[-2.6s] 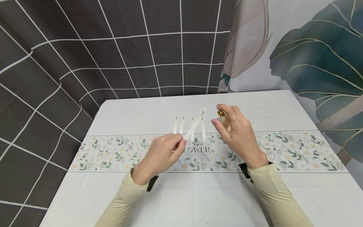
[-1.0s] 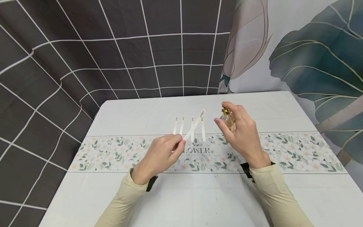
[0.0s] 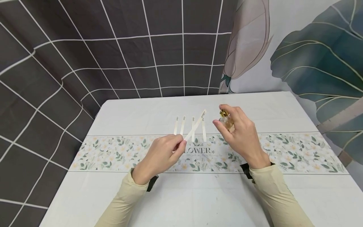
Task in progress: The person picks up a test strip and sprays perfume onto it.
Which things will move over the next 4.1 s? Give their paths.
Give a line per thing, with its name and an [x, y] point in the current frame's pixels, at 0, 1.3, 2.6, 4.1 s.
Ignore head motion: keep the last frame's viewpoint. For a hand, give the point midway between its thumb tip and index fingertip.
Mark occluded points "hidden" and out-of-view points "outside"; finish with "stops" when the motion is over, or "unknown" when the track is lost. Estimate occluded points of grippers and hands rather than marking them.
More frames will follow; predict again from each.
white paper test strip: [196, 126] [186, 120] [214, 123] [215, 128]
glass perfume bottle with gold nozzle: [227, 120] [231, 118] [241, 117] hidden
left hand: [184, 148] [183, 139] [219, 132] unknown
right hand: [221, 114] [227, 110] [243, 109] unknown

